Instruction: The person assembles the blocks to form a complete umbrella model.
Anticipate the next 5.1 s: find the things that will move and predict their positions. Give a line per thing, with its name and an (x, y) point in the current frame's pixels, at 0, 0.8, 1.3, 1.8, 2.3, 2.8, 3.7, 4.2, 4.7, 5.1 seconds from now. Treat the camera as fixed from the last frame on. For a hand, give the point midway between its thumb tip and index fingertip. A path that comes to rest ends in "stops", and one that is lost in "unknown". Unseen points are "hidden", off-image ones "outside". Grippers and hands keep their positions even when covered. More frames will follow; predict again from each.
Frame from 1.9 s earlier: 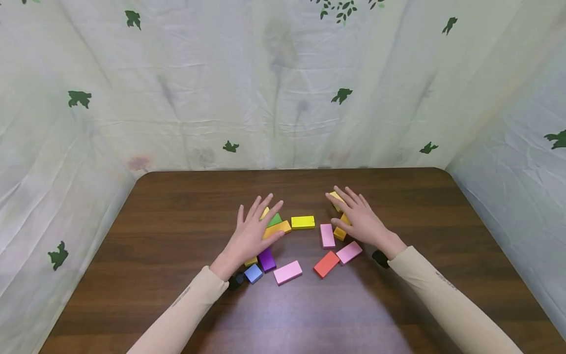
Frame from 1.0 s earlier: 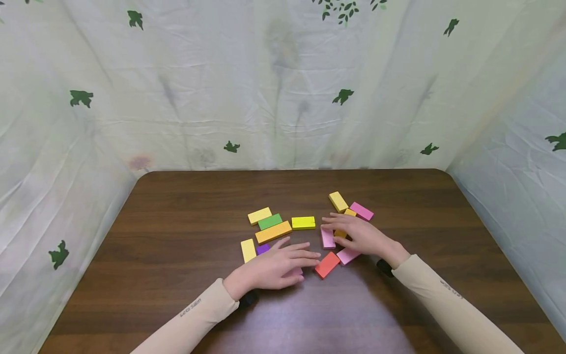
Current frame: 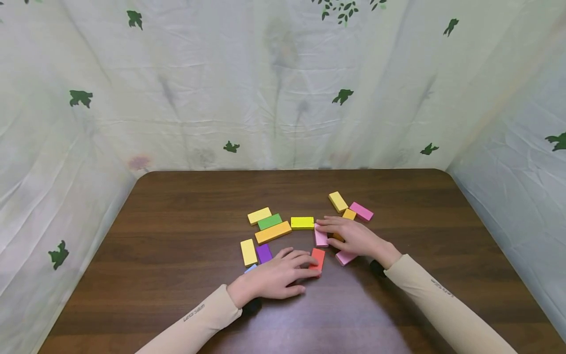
bright yellow block: (302, 223) (300, 222) (297, 221) (296, 221) (296, 221) (299, 216) (308, 210) (311, 210) stops
left hand: (305, 281) (305, 275) (307, 273) (307, 263) (306, 262) unknown
right hand: (314, 235) (313, 236) (310, 234) (307, 228) (301, 226) (302, 224) (307, 224) stops

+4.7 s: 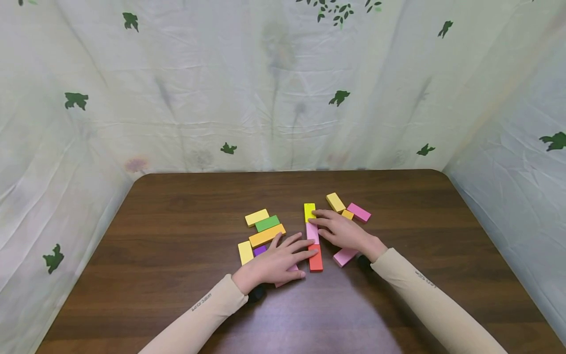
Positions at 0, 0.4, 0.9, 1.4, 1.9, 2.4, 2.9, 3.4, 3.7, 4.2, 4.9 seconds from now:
right hand: (306, 226) (306, 227) (307, 228) (307, 229) (307, 231) (310, 230) (321, 226) (330, 226) stops

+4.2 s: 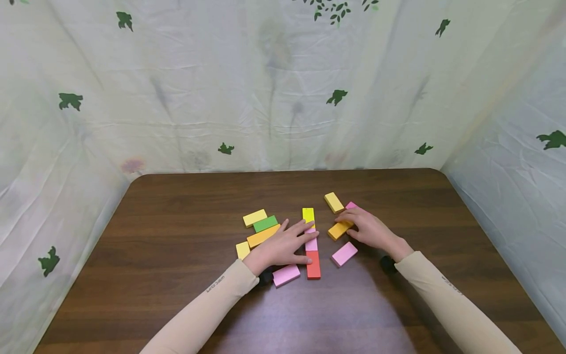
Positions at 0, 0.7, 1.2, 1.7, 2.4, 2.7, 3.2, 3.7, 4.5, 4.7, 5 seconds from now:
long orange block: (342, 227) (338, 224) (331, 220) (323, 209) (313, 202) (311, 202) (311, 202) (315, 202) (319, 203) stops
right hand: (332, 227) (330, 224) (325, 218) (316, 210) (305, 202) (303, 201) (303, 201) (308, 202) stops

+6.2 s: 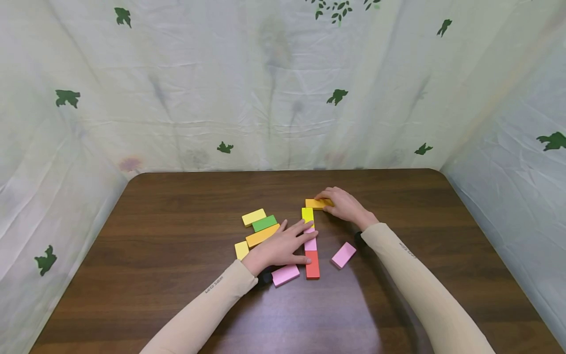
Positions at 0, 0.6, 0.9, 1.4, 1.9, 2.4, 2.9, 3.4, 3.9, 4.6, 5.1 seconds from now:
long orange block: (262, 236) (262, 236) (262, 236) (262, 236) (262, 236) (262, 236) (269, 234) (273, 235) (278, 231) (283, 225) (287, 214)

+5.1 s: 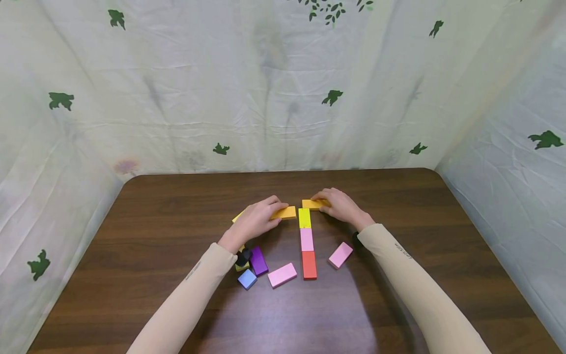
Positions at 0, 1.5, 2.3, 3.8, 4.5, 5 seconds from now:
long orange block: (282, 213) (289, 203) (292, 205) (294, 204) (288, 204) (284, 203)
left hand: (277, 213) (283, 201) (284, 203) (283, 212) (291, 211) (293, 212)

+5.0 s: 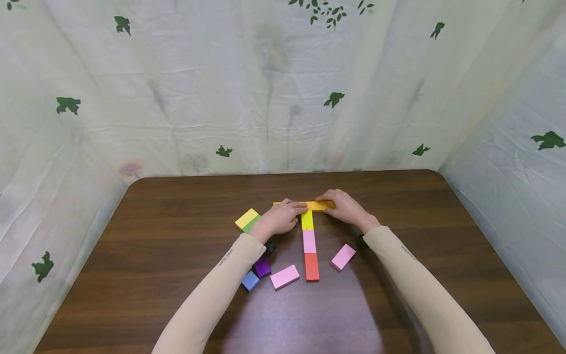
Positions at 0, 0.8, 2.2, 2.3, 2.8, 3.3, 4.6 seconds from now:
right hand: (312, 205) (330, 203) (334, 201) (334, 200) (334, 200) (334, 199) (346, 213)

